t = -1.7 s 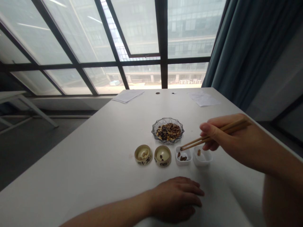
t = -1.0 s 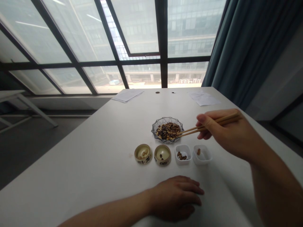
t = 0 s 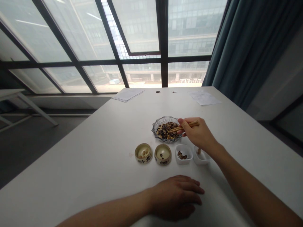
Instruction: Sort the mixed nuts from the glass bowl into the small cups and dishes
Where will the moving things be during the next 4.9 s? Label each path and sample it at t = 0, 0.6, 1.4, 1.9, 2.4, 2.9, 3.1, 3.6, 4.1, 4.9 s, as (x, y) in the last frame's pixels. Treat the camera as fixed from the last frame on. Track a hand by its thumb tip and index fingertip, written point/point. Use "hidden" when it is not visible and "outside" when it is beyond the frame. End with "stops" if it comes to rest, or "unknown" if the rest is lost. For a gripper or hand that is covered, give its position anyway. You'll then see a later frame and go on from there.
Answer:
pair of wooden chopsticks: (184, 127) (188, 126) (226, 123) (243, 139) (214, 123) (181, 130) (181, 130) (182, 129) (173, 143) (182, 125)
pale oblong nut: hidden hidden (186, 130) (206, 154) (206, 155) hidden hidden hidden hidden hidden
small beige nut: hidden hidden hidden hidden hidden hidden hidden (165, 133) (141, 143) hidden
right hand: (176, 120)/(179, 131) (178, 120)/(182, 130) (208, 113)/(209, 126) (217, 134)/(227, 145) (199, 115)/(201, 127) (174, 122)/(178, 131) (175, 121)/(177, 131) (177, 119)/(180, 131) (166, 132)/(164, 145) (178, 116)/(178, 125)

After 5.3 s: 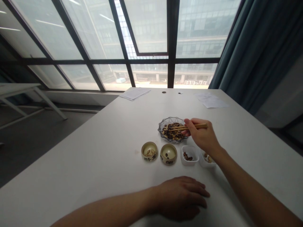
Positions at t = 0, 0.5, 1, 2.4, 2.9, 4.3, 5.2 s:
pair of wooden chopsticks: (188, 127) (186, 128) (188, 127) (211, 121) (196, 126) (238, 136) (207, 125)
right hand: (184, 120)/(186, 130) (183, 120)/(184, 130) (185, 119)/(183, 129) (203, 110)/(200, 120) (189, 121)/(190, 130) (217, 125)/(218, 138) (199, 115)/(199, 125)

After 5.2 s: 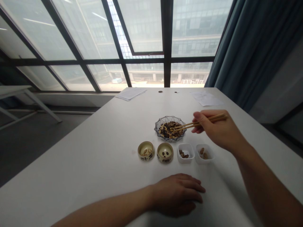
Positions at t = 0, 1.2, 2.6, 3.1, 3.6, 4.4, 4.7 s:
pair of wooden chopsticks: (199, 123) (192, 124) (238, 131) (190, 124) (181, 127) (178, 127) (180, 125)
right hand: (191, 113)/(192, 123) (186, 115)/(185, 124) (213, 120)/(215, 133) (184, 116)/(184, 124) (176, 125)/(177, 129) (172, 125)/(176, 132) (176, 119)/(178, 128)

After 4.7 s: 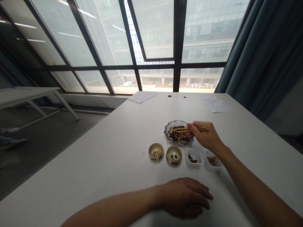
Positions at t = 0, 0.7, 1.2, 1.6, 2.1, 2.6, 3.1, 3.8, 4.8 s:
pair of wooden chopsticks: (190, 129) (181, 148) (207, 125) (200, 128) (199, 130) (193, 133) (193, 134) (208, 134) (201, 129)
small dark round nut: hidden hidden hidden hidden hidden hidden hidden (174, 147) (178, 154)
right hand: (187, 124)/(188, 133) (174, 144)/(176, 156) (200, 119)/(198, 125) (196, 121)/(195, 129) (194, 123)/(195, 134) (189, 126)/(189, 134) (189, 126)/(190, 136) (205, 120)/(203, 132) (198, 120)/(196, 128)

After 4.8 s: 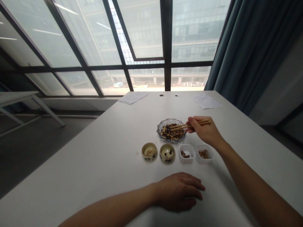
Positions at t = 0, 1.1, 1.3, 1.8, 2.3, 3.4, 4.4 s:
pair of wooden chopsticks: (190, 125) (189, 126) (189, 127) (188, 128) (194, 134) (198, 122) (196, 125)
right hand: (187, 117)/(186, 124) (187, 116)/(186, 124) (185, 118)/(185, 126) (184, 119)/(185, 128) (189, 123)/(190, 133) (195, 113)/(194, 122) (194, 114)/(193, 125)

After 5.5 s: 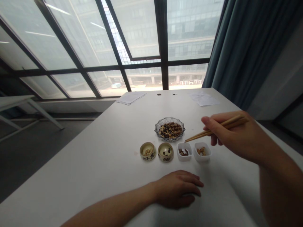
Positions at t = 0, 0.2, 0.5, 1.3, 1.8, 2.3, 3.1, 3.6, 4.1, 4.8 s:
pair of wooden chopsticks: (216, 129) (214, 127) (207, 123) (188, 129) (185, 130) (186, 129) (186, 129) (212, 123) (235, 135) (195, 124)
pale oblong nut: hidden hidden hidden hidden hidden hidden (173, 135) (182, 130) (202, 149) hidden
right hand: (201, 119)/(210, 138) (200, 115)/(206, 133) (198, 111)/(199, 125) (181, 121)/(188, 134) (178, 123)/(185, 135) (179, 121)/(187, 133) (180, 122)/(185, 133) (201, 113)/(205, 126) (217, 128)/(230, 139) (189, 114)/(190, 124)

